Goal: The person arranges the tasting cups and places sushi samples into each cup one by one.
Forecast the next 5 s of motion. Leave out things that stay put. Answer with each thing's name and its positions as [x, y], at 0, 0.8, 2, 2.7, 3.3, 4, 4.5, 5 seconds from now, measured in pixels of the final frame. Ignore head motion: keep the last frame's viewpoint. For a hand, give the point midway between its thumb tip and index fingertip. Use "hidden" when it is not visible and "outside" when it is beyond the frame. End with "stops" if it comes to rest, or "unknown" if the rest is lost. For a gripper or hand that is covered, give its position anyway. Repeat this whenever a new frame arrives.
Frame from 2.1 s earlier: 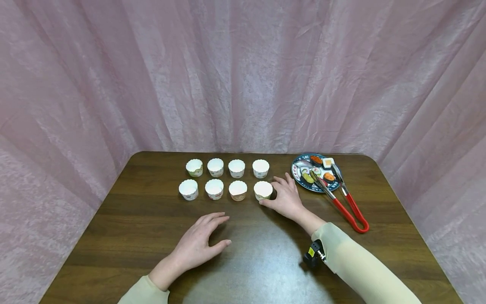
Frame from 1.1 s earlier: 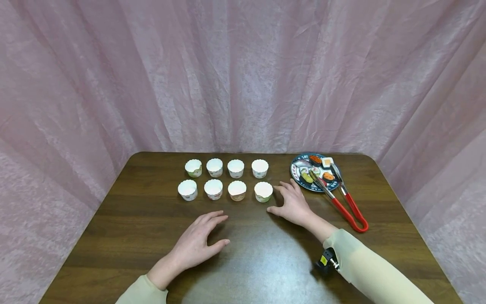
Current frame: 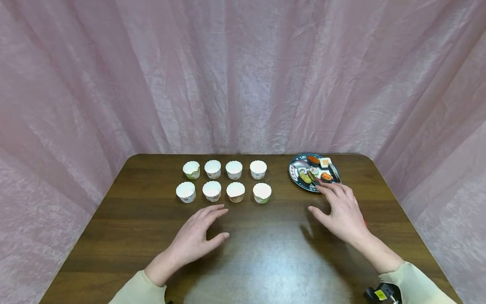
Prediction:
metal tongs with red handles: [335, 190] [335, 190] [337, 196] [337, 194] [344, 187] [361, 178] stops
left hand: [226, 221] [190, 173] [190, 169] stops
right hand: [310, 197] [339, 197] [337, 200] [337, 200] [347, 194] [370, 185] [375, 184] [374, 181]

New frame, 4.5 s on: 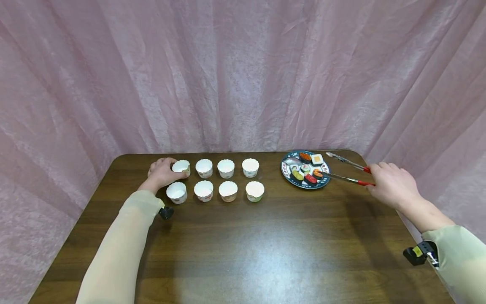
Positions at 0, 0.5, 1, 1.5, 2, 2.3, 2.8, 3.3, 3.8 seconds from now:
metal tongs with red handles: [356, 174] [356, 171] [351, 173] [349, 174] [349, 175] [349, 175] [351, 170] [330, 153] [301, 147]
orange-topped sushi piece: [317, 173] [317, 173] [317, 173] [318, 172] [318, 172] [318, 172] [320, 166] [297, 150] [269, 147]
right hand: [366, 180] [364, 177] [361, 177] [357, 179] [356, 179] [357, 180] [359, 173] [340, 156] [310, 147]

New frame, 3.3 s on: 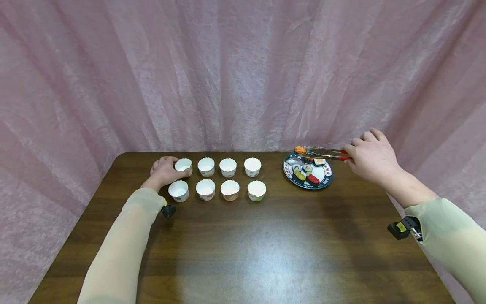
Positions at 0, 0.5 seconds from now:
metal tongs with red handles: [333, 154] [304, 147]
orange-topped sushi piece: [300, 150] [271, 146]
right hand: [343, 156] [313, 148]

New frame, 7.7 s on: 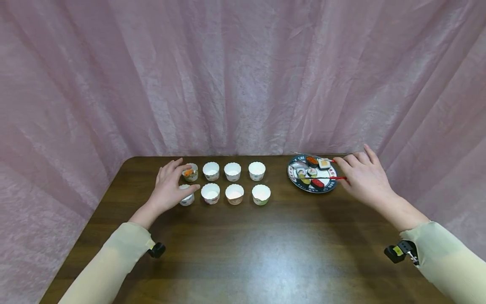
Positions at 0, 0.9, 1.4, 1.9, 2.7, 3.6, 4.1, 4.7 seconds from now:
metal tongs with red handles: [328, 169] [355, 183] [353, 185] [355, 186] [350, 188] [348, 187] stops
left hand: [193, 176] [205, 173] [209, 166] [209, 168] stops
right hand: [335, 168] [367, 187] [364, 191] [365, 193] [358, 193] stops

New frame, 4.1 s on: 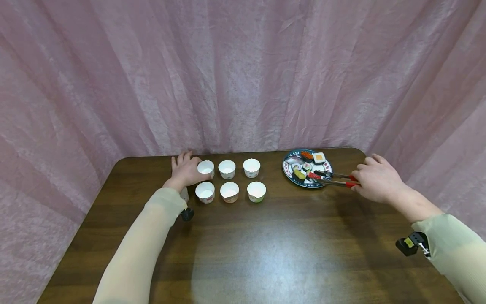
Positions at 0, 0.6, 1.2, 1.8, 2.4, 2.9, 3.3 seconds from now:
metal tongs with red handles: [342, 180] [342, 179] [344, 179] [346, 172] [336, 164] [316, 158] [293, 154]
red tuna nigiri sushi: [314, 177] [315, 176] [316, 175] [317, 167] [307, 160] [288, 156] [265, 154]
right hand: [351, 185] [351, 184] [352, 183] [354, 175] [344, 167] [325, 159] [301, 154]

